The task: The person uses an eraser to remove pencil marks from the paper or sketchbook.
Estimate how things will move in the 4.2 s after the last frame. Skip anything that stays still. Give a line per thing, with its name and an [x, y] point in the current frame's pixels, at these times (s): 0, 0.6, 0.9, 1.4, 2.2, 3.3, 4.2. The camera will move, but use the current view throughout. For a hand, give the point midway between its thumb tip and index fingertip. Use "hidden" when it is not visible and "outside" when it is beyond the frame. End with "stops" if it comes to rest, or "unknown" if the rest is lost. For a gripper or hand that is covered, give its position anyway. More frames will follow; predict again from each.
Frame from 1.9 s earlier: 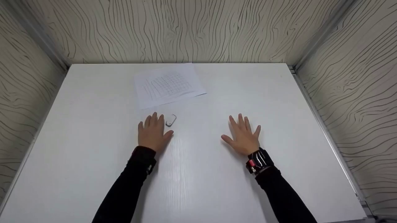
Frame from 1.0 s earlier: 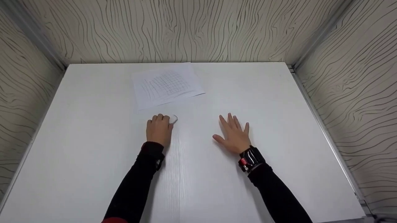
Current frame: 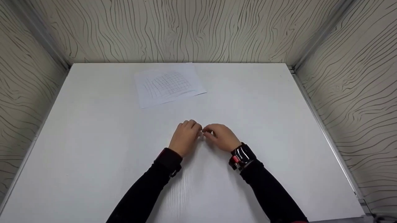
small white eraser: [202, 133] [202, 132] [204, 133] [206, 133] [210, 136] [217, 130] [219, 128]
white paper with pencil grid: [170, 85] [170, 85] [170, 85] [170, 85] [170, 85] [211, 111] [211, 111]
left hand: [205, 136] [206, 135] [205, 136] [196, 130] [159, 115] [197, 144] [202, 144]
right hand: [207, 137] [206, 140] [207, 140] [210, 141] [214, 144] [220, 138] [224, 136]

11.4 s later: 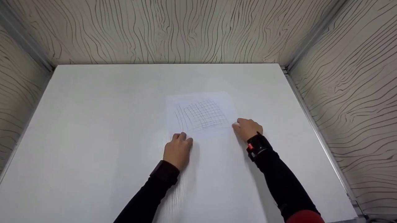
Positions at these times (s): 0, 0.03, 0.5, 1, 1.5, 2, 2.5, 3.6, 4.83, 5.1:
small white eraser: [236, 124] [237, 124] [228, 125] [228, 123] [229, 121] [221, 122] [203, 127] [198, 128] [204, 127] [191, 129]
left hand: [193, 149] [192, 149] [193, 150] [193, 149] [194, 149] [195, 148] [193, 143] [187, 139] stops

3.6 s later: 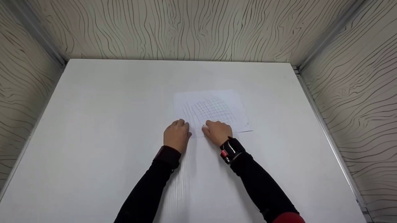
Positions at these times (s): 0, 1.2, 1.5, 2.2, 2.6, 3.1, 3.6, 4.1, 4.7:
small white eraser: [205, 126] [211, 125] [198, 127] [200, 128] [215, 125] [216, 125] [215, 126] [207, 125] [225, 123]
right hand: [210, 135] [215, 134] [206, 135] [208, 135] [219, 134] [222, 134] [221, 134] [215, 132] [229, 131]

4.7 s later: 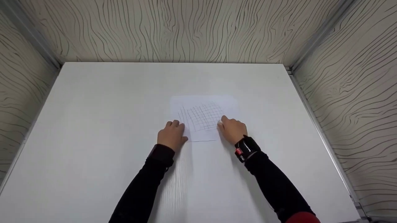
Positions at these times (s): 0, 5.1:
small white eraser: [220, 123] [230, 124]
right hand: [225, 131] [235, 132]

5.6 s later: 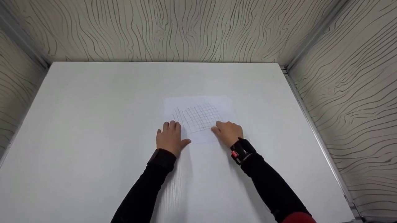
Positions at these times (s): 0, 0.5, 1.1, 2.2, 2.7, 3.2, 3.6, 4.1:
small white eraser: [215, 127] [217, 125] [219, 122] [183, 133] [183, 134] [184, 132] [198, 127] [208, 126]

